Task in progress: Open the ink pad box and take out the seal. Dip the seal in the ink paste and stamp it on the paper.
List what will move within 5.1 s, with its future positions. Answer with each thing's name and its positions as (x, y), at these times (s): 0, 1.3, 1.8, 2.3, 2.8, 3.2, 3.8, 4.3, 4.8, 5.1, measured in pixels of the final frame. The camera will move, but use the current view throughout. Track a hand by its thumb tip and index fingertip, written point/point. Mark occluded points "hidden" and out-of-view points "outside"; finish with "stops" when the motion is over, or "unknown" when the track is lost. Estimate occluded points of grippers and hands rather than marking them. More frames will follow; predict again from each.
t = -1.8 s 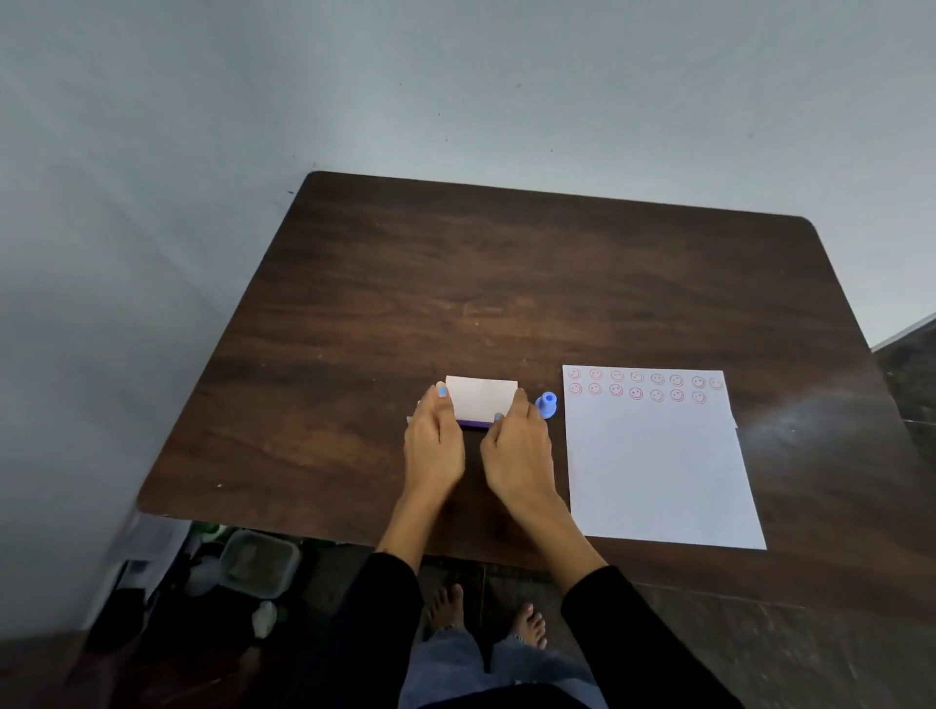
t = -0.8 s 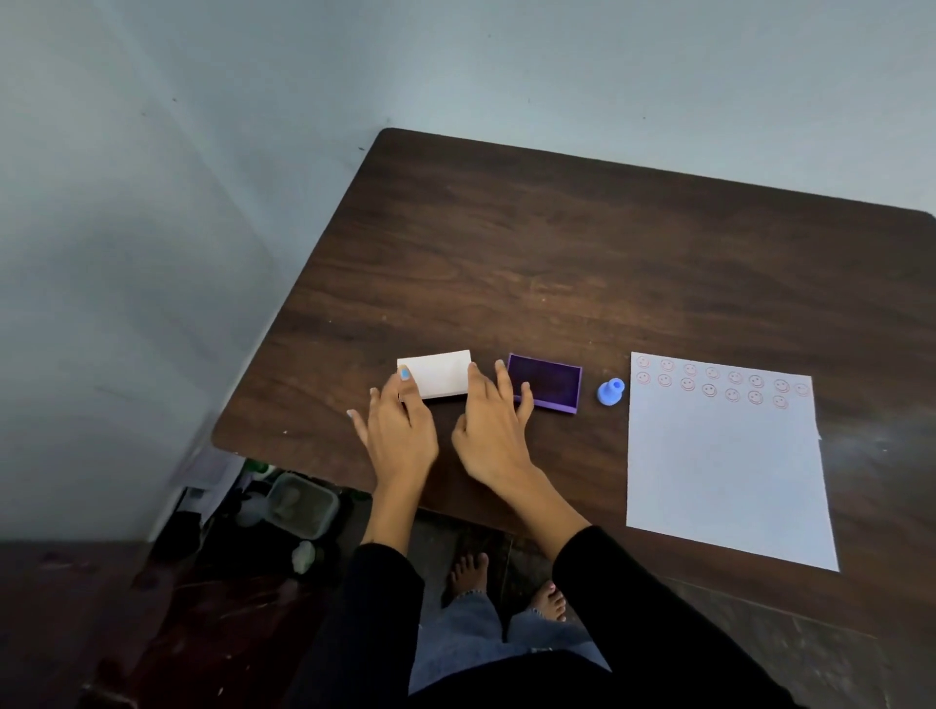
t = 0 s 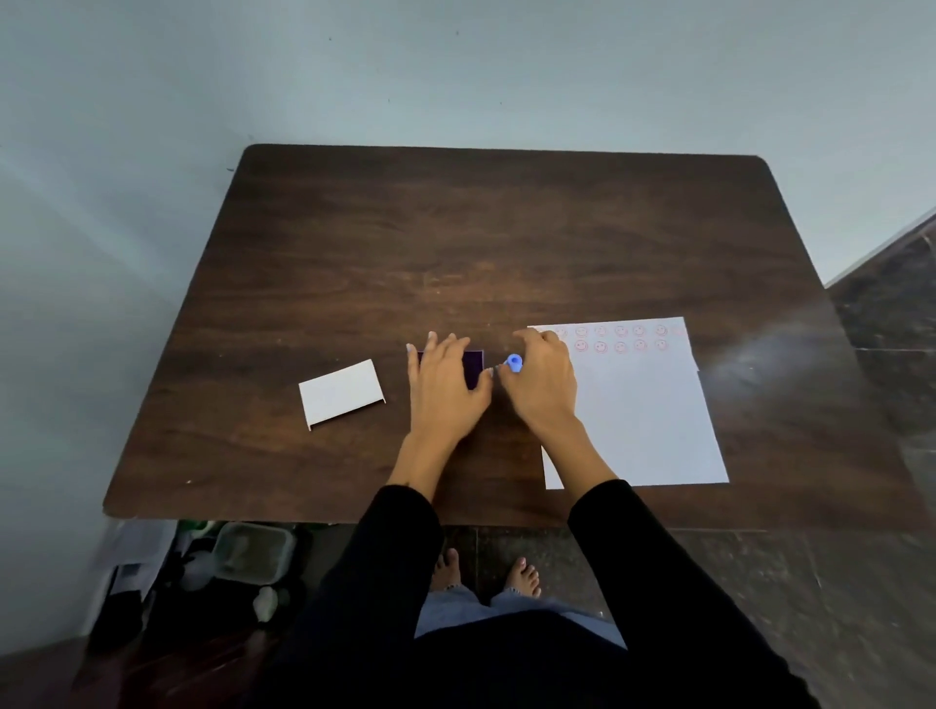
small blue seal stamp: (513, 364) (509, 368) (539, 339) (538, 333) (456, 365) (455, 373) (455, 372) (456, 372) (546, 321) (632, 337)
round blue seal cap: hidden (502, 377) (525, 403) stops
left hand: (485, 366)/(463, 333) (510, 378)/(495, 364) (533, 408)/(520, 392) (496, 411)/(406, 350) (479, 407)/(400, 354) (469, 401)/(400, 359) (467, 399)/(403, 360) (462, 398)/(402, 359) (543, 445)/(539, 403) (530, 435)/(505, 396)
right hand: (502, 363)/(517, 334) (504, 361)/(511, 353) (542, 337)/(540, 326) (540, 333)/(528, 330) (450, 367)/(456, 346) (452, 375)/(458, 353) (448, 374)/(457, 359) (450, 374)/(457, 359) (539, 317)/(552, 313) (636, 331)/(634, 333)

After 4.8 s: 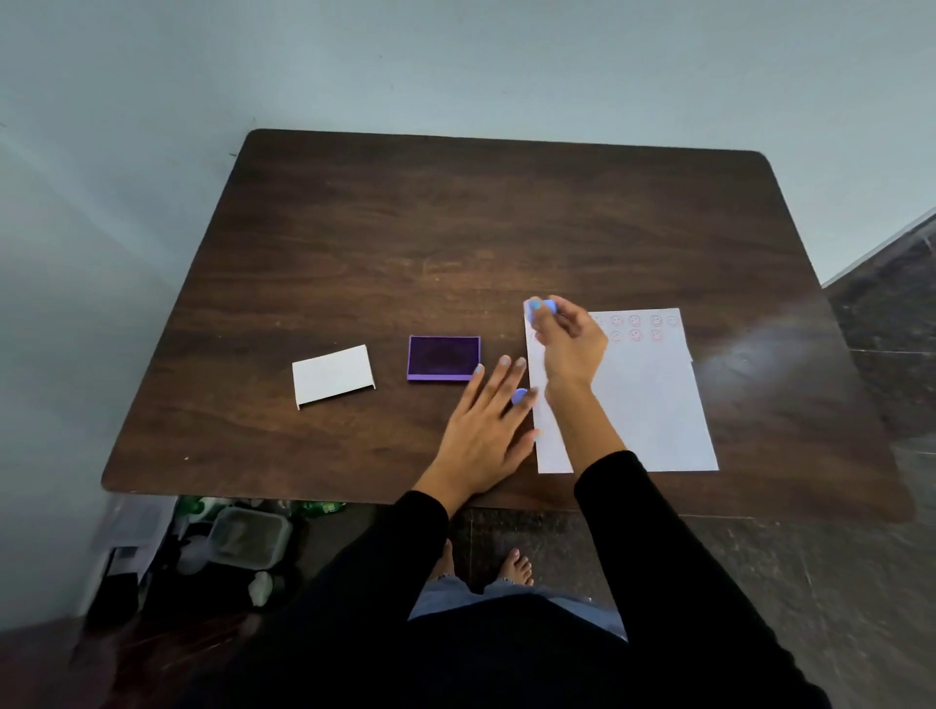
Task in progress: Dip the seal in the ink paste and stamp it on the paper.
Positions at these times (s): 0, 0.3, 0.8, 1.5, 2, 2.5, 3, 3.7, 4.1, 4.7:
small blue seal stamp: (541, 308) (627, 326) (699, 332) (679, 330) (672, 331) (671, 331) (672, 330) (777, 320) (734, 309) (610, 293)
left hand: (536, 430)/(533, 389) (523, 420)/(500, 382) (556, 395)/(560, 354) (552, 397)/(545, 355) (551, 391)/(536, 349) (554, 386)/(537, 344) (554, 387)/(537, 344) (556, 385)/(539, 342) (556, 382)/(543, 339) (498, 404)/(496, 368)
right hand: (535, 304)/(547, 300) (630, 319)/(628, 322) (705, 326)/(706, 330) (678, 327)/(692, 321) (666, 331)/(679, 322) (662, 328)/(679, 322) (663, 325)/(679, 322) (773, 308)/(782, 315) (732, 298)/(738, 306) (607, 282)/(615, 287)

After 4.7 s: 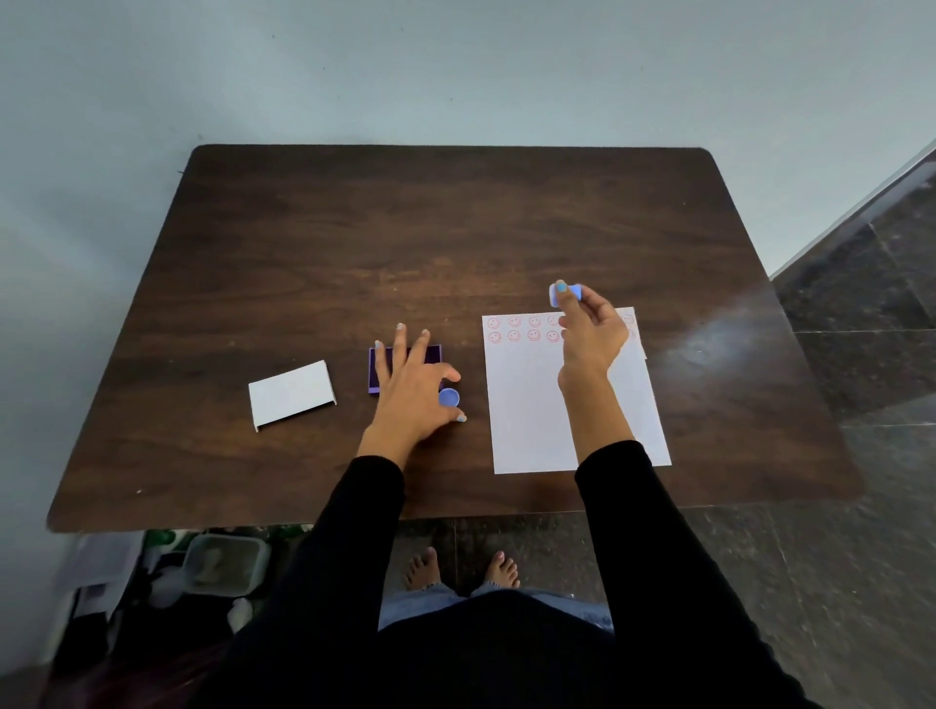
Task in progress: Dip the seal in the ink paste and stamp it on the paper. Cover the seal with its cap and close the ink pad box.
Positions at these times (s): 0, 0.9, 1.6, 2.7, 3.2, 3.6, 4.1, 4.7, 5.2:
white ink pad lid: (291, 393) (291, 393) (291, 393) (291, 393) (291, 393) (291, 393) (291, 393) (298, 377) (403, 354)
small blue seal stamp: (565, 294) (488, 280) (465, 269) (446, 313) (463, 347) (470, 355) stops
round blue seal cap: (449, 398) (441, 288) (436, 287) (435, 319) (458, 355) (467, 363) stops
left hand: (463, 410)/(459, 374) (444, 290)/(441, 280) (443, 293)/(439, 284) (441, 324)/(438, 317) (396, 325)/(393, 322) (360, 326)/(369, 324) (236, 362)/(268, 373) (238, 381)/(243, 385) (364, 374)/(350, 354)
right hand: (560, 283)/(569, 287) (483, 280)/(489, 273) (464, 272)/(468, 262) (449, 310)/(447, 303) (469, 346)/(463, 331) (472, 358)/(463, 335) (340, 373)/(338, 340) (330, 404)/(327, 358) (422, 378)/(432, 344)

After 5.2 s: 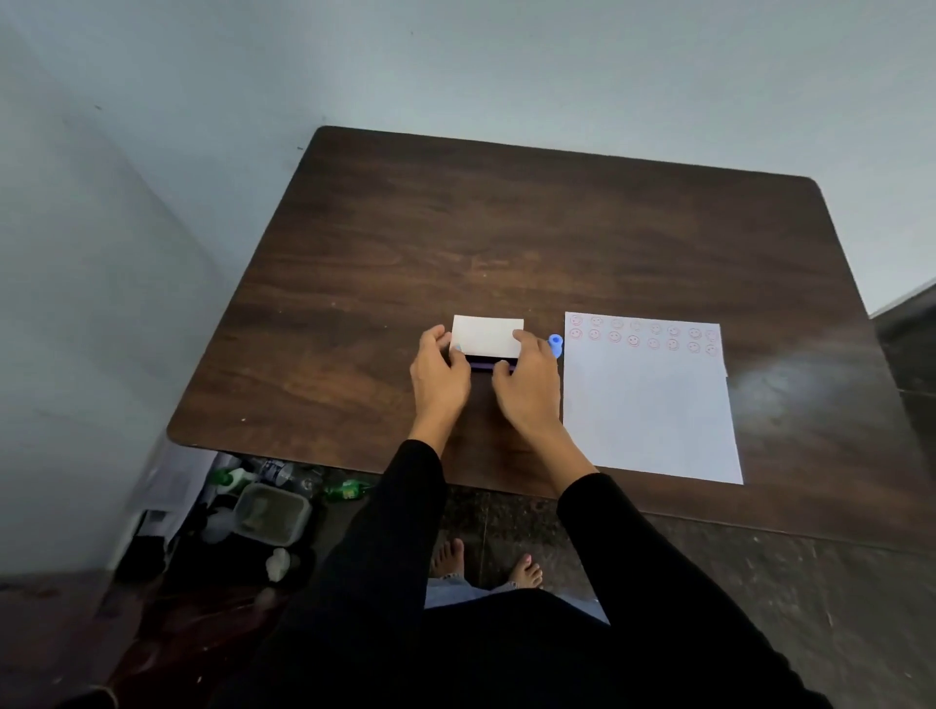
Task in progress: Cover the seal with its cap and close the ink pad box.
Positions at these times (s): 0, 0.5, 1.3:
left hand: (452, 349)/(440, 329) (456, 361)/(442, 334) (466, 366)/(451, 338)

